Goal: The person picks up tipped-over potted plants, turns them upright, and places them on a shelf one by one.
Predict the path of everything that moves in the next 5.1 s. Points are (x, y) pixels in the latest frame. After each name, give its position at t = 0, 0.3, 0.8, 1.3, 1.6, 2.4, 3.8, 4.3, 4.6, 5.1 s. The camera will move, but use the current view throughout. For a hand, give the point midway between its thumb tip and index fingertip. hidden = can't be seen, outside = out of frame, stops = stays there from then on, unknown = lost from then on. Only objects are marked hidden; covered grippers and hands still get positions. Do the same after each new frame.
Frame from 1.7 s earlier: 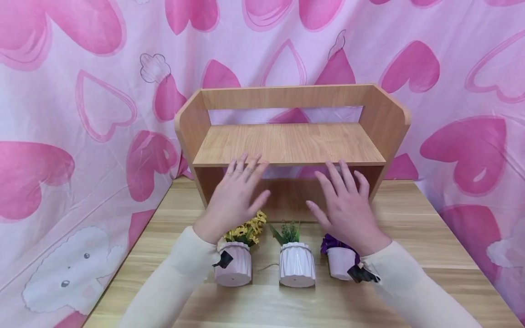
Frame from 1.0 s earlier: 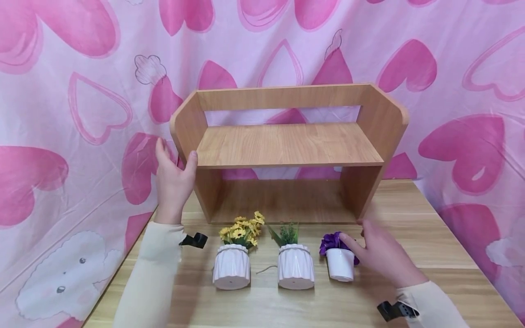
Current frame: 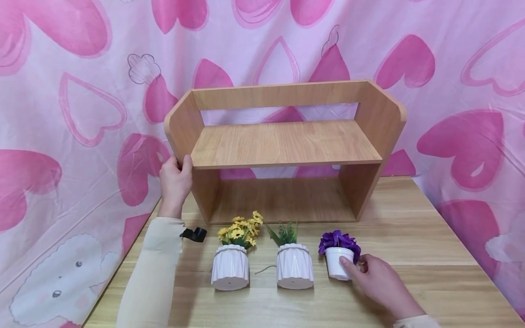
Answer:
white pot with purple flowers: (339, 258) (339, 258) (339, 258) (342, 256) (343, 254) (344, 262) (346, 265) (347, 251) (349, 231) (349, 196)
right hand: (352, 268) (348, 268) (347, 269) (350, 262) (348, 260) (348, 268) (350, 271) (353, 256) (354, 234) (355, 201)

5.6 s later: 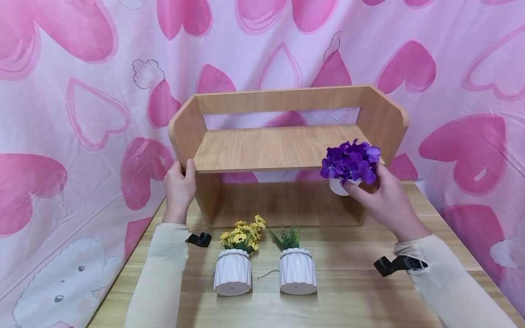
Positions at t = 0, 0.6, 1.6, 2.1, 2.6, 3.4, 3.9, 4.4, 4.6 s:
white pot with purple flowers: (349, 169) (353, 150) (346, 135) stops
right hand: (353, 169) (357, 151) (348, 135) (358, 136) (365, 159) (340, 211) (324, 239) (311, 258) (308, 259)

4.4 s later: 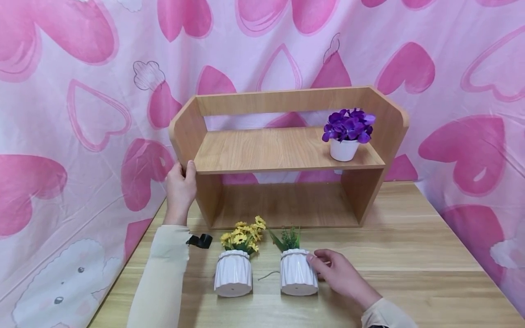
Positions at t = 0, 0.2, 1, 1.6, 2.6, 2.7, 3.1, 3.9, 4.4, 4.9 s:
white ribbed pot with green sprigs and orange buds: (299, 267) (298, 267) (298, 266) (298, 267) (300, 258) stops
right hand: (312, 258) (308, 260) (305, 267) (305, 266) (312, 258) (311, 257) (307, 258) (309, 261) (305, 259) (301, 259)

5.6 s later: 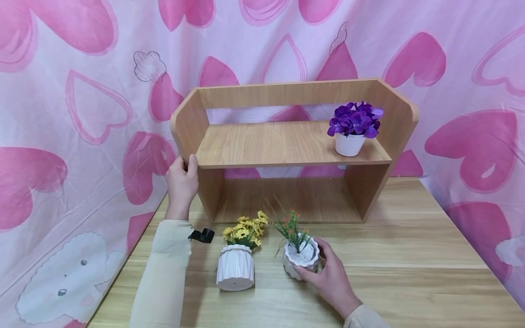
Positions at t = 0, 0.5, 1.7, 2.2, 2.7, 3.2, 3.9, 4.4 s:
white ribbed pot with green sprigs and orange buds: (301, 254) (303, 239) (306, 166) (302, 148) (299, 139) (296, 132) stops
right hand: (304, 255) (308, 240) (311, 162) (306, 143) (302, 134) (300, 127) (300, 126) (310, 142)

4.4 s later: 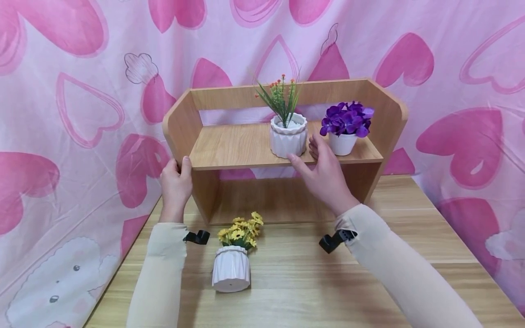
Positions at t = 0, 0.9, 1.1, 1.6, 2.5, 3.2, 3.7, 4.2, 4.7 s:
white ribbed pot with yellow daisies: (232, 258) (232, 258) (232, 258) (232, 258) (232, 258) (232, 257) (231, 257) (233, 254) (241, 245)
right hand: (303, 142) (292, 190) (280, 206) (263, 228) (244, 258) (236, 261) (233, 262) (236, 263) (248, 251)

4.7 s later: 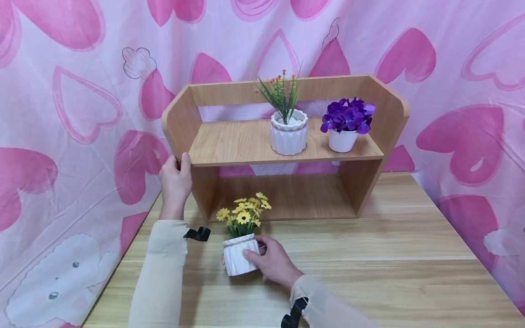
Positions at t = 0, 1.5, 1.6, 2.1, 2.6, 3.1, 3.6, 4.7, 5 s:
white ribbed pot with yellow daisies: (241, 242) (251, 248) (251, 250) (251, 249) (251, 249) (251, 249) (251, 249) (250, 237) (244, 225)
right hand: (247, 248) (259, 253) (261, 255) (260, 253) (257, 255) (255, 253) (254, 254) (254, 245) (249, 236)

